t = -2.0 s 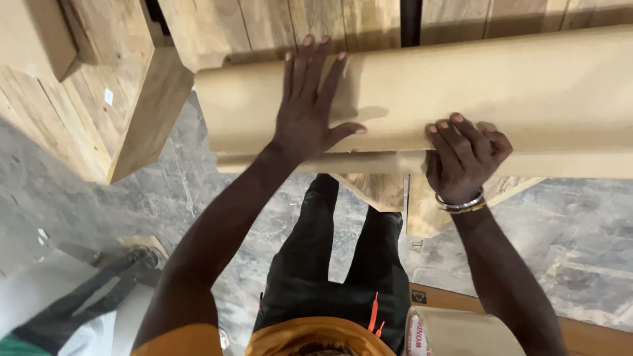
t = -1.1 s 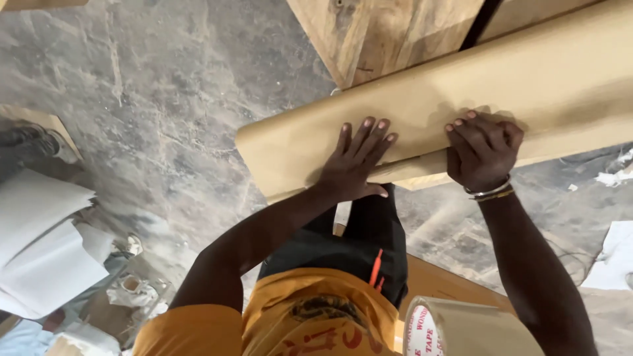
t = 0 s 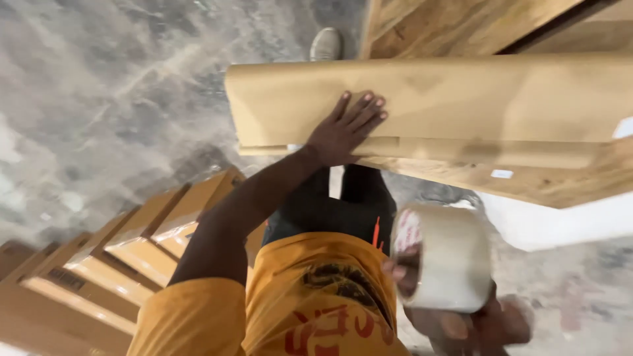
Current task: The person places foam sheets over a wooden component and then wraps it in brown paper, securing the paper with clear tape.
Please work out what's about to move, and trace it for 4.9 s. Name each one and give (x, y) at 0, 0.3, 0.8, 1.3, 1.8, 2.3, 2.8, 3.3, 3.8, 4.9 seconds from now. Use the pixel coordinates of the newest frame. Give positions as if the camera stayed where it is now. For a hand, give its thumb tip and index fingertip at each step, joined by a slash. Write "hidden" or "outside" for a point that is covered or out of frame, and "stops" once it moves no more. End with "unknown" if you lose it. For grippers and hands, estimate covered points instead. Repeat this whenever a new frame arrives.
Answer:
long brown paper-wrapped package: (430, 107) (424, 115) (401, 110) (360, 122) (354, 111) (392, 82) (396, 61) (391, 78) (395, 79) (413, 77)
roll of clear packing tape: (397, 186) (398, 150) (401, 122) (415, 128) (369, 124) (351, 93) (364, 92) (384, 159) (386, 156) (388, 154)
left hand: (363, 162)/(385, 113) (359, 163)/(384, 118) (362, 162)/(367, 112) (364, 180)/(382, 137) (344, 166)/(340, 133) (356, 151)/(339, 100) (361, 143)/(343, 92) (358, 144)/(343, 94) (358, 158)/(361, 130) (373, 129)/(373, 113)

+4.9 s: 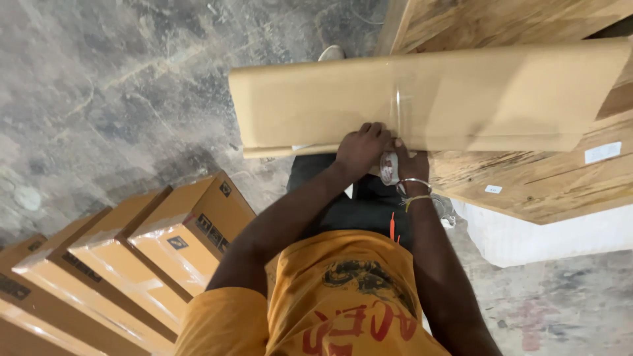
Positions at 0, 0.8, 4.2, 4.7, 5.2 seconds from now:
long brown paper-wrapped package: (425, 102) (416, 100) (273, 195) (297, 160) (292, 138)
roll of clear packing tape: (392, 168) (388, 189) hidden hidden (205, 116)
left hand: (385, 145)/(388, 130) (393, 73)/(368, 71) (223, 168)/(255, 141) (242, 143)/(265, 117) (223, 135)/(216, 117)
right hand: (396, 138)/(407, 139) (385, 166)/(393, 161) unknown

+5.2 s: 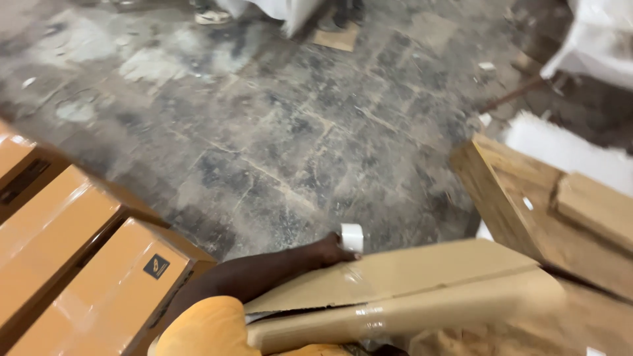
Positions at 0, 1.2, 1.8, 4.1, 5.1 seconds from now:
long brown paper-wrapped package: (386, 297) (369, 310) (371, 307) (417, 338) (419, 351)
roll of clear packing tape: (351, 238) (358, 249) (381, 294) (398, 342) (398, 355)
left hand: (359, 258)/(345, 241) (356, 276)/(351, 241) (346, 277)/(343, 275) (400, 328)/(432, 333) (411, 327)/(432, 331)

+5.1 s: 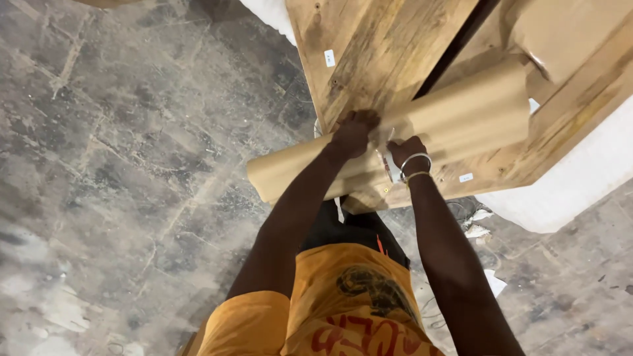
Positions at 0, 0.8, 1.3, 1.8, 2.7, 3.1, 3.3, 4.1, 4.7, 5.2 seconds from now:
long brown paper-wrapped package: (396, 140) (398, 161) (381, 159) (333, 153) (301, 169) (284, 157) (255, 157) (242, 169) (230, 169) (246, 159)
roll of clear packing tape: (393, 163) (406, 185) (382, 271) (378, 270) (372, 269) (391, 264) (363, 250) (305, 206) (252, 204) (279, 194)
left hand: (372, 138)/(383, 117) (403, 159)/(403, 159) (400, 154)/(414, 142) (274, 183)/(276, 189) (265, 168)/(272, 162) (223, 196)/(238, 177) (215, 179)/(225, 173) (209, 179)/(223, 182) (216, 178)/(214, 186) (226, 186)/(227, 180)
right hand: (390, 142)/(398, 149) (394, 173)/(393, 175) (362, 326)/(355, 274) unknown

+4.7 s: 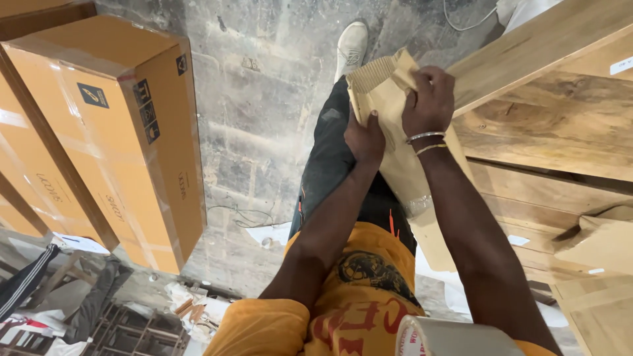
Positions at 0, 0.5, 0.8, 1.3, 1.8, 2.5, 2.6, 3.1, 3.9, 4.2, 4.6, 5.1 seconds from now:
long brown paper-wrapped package: (415, 163) (429, 173) (434, 176) (431, 188) (431, 195) (415, 192) (418, 192) (423, 192) (426, 197) (423, 197) (430, 197) (425, 203)
roll of clear packing tape: (457, 338) (465, 340) (469, 344) (472, 352) outside (473, 347) (473, 348) (467, 354) (445, 355) (446, 353) outside outside
left hand: (376, 112)/(356, 99) (364, 122)/(367, 109) (358, 121)/(371, 115) (382, 134)/(384, 123) (387, 140)/(380, 130) (373, 135)/(369, 125) (374, 135)/(371, 124) (376, 138)/(376, 121) (388, 186)/(374, 125) (387, 182)/(386, 133) (389, 181)/(388, 140) (391, 182)/(390, 143)
right hand: (410, 94)/(414, 71) (415, 85)/(420, 87) (407, 95)/(419, 77) (402, 118)/(402, 108) (398, 127)/(404, 98) (385, 172)/(372, 143) (387, 168)/(375, 139) (389, 162)/(383, 137) (385, 128)/(391, 99) (385, 119)/(397, 123) (387, 137)/(414, 107) (398, 136)/(417, 106)

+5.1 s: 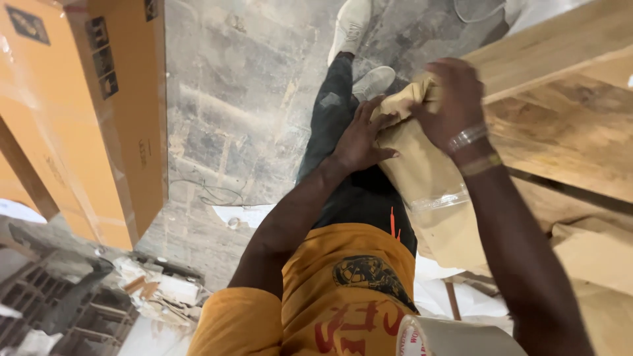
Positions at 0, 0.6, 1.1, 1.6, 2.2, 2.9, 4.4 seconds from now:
long brown paper-wrapped package: (435, 178) (430, 170) (420, 180) (425, 182) (422, 178) (424, 179) (473, 217)
roll of clear packing tape: (459, 337) (419, 259) (425, 112) (428, 122) (411, 120) (450, 253) (467, 229)
left hand: (395, 157)/(396, 115) (398, 156)/(404, 112) (400, 156)/(396, 103) (403, 156)/(409, 77) (396, 147)/(419, 76) (376, 148)/(386, 89) (424, 124)/(418, 98)
right hand: (412, 106)/(435, 71) (440, 334)/(428, 264) (416, 92)/(409, 85) (422, 110)/(422, 104) (409, 102)/(419, 89) (440, 234)/(437, 230) (474, 225)/(490, 223)

